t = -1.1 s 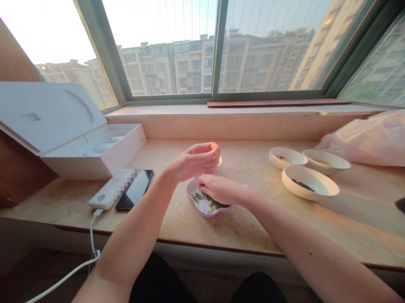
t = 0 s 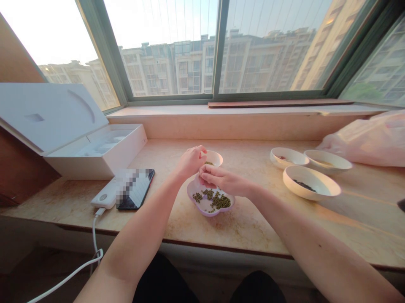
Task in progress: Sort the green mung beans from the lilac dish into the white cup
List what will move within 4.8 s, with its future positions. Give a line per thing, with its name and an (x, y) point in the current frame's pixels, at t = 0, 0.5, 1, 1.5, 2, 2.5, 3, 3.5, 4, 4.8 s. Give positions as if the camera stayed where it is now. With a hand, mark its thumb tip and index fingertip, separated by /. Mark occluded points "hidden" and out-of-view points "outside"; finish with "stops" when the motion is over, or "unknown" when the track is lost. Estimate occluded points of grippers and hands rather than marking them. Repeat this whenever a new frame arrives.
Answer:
green mung bean: hidden (221, 166) (226, 163) (217, 151) hidden hidden hidden hidden hidden hidden
green mung bean: hidden hidden hidden hidden hidden hidden (219, 162) (208, 154) (214, 151) hidden
left hand: (203, 157)/(206, 156) (210, 168)/(213, 169) (221, 186)/(216, 183) (221, 205)/(222, 196) (219, 202)/(216, 202) (221, 196)/(218, 198) (226, 163)/(216, 168) (213, 154)/(205, 158) (220, 151)/(212, 155) (205, 157)/(205, 161)
right hand: (200, 175)/(204, 182) (216, 166)/(220, 170) (217, 161)/(222, 168) (215, 150)/(217, 153) (218, 160)/(213, 160) (218, 160)/(214, 160) (210, 173)/(210, 174) (208, 207)/(200, 194) (207, 202)/(202, 199) (208, 196)/(205, 199)

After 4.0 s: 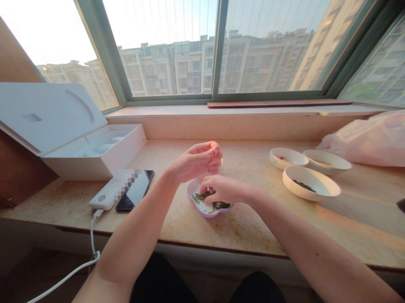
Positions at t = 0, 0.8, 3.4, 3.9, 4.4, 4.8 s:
green mung bean: hidden hidden (227, 164) (226, 165) (225, 164) (213, 155)
left hand: (220, 151)/(212, 156) (205, 157)/(205, 161) unknown
right hand: (207, 203)/(202, 200) (208, 196)/(204, 200) (228, 168)/(235, 165) (226, 169)/(233, 165) (225, 167)/(232, 164) (213, 156)/(218, 156)

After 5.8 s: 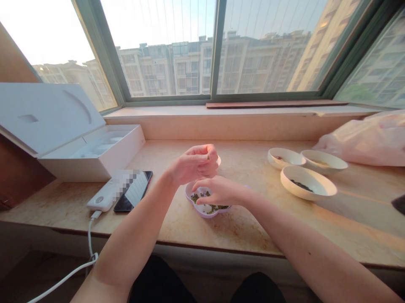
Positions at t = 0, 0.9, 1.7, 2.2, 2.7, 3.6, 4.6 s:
left hand: (214, 158)/(205, 160) (204, 155)/(205, 157) (201, 157)/(203, 157) (213, 171)/(214, 171) (210, 203)/(217, 192) (213, 201)/(214, 203) (223, 171)/(216, 171)
right hand: (198, 202)/(193, 196) (201, 201)/(200, 205) (198, 171)/(203, 182) (212, 156)/(214, 166) (215, 155)/(217, 164) (213, 154)/(215, 164) (212, 169)/(209, 169)

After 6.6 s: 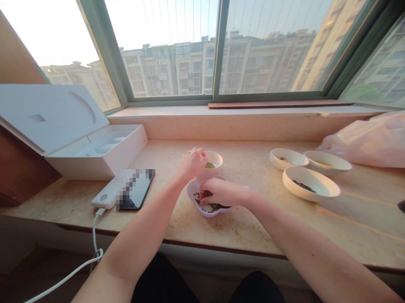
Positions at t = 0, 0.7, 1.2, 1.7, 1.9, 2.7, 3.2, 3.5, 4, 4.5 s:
green mung bean: hidden (213, 171) (227, 165) (221, 172) (217, 173) hidden hidden hidden hidden hidden
green mung bean: hidden hidden hidden hidden hidden hidden (219, 166) (208, 153) (210, 156) hidden
left hand: (204, 159)/(205, 160) (213, 169)/(214, 170) (222, 187)/(219, 185) (220, 206)/(225, 194) (219, 206)/(224, 199) (231, 197)/(225, 196) (224, 169)/(219, 171) (213, 153)/(208, 159) (216, 154)/(208, 161) (220, 147)/(218, 154)

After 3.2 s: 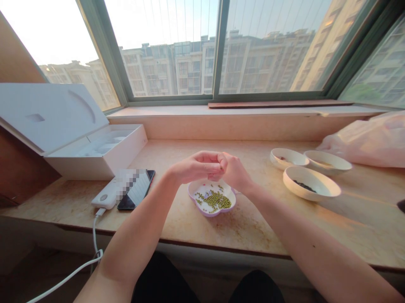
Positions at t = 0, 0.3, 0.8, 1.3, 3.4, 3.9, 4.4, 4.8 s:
green mung bean: (220, 166) (209, 153) (211, 155) hidden hidden hidden hidden hidden
green mung bean: hidden hidden hidden hidden (245, 174) (248, 175) (241, 163) (215, 155)
left hand: (225, 169)/(220, 171) (214, 153)/(208, 159) (217, 154)/(208, 160) (221, 146)/(219, 154) unknown
right hand: (214, 170)/(210, 165) (202, 189)/(201, 189) (212, 212)/(202, 198) (211, 202)/(209, 203) (247, 179)/(245, 181) (251, 178)/(247, 181) (240, 164)/(235, 168) (214, 154)/(216, 156)

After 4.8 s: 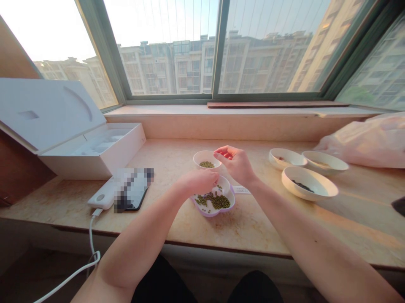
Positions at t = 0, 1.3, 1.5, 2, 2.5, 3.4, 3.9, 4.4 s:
green mung bean: hidden (223, 158) (220, 152) (208, 143) hidden hidden hidden hidden
left hand: (212, 184)/(211, 189) (230, 162)/(222, 162) (225, 157)/(218, 156) (211, 145)/(209, 149) (201, 157)/(202, 161) (214, 170)/(217, 172) unknown

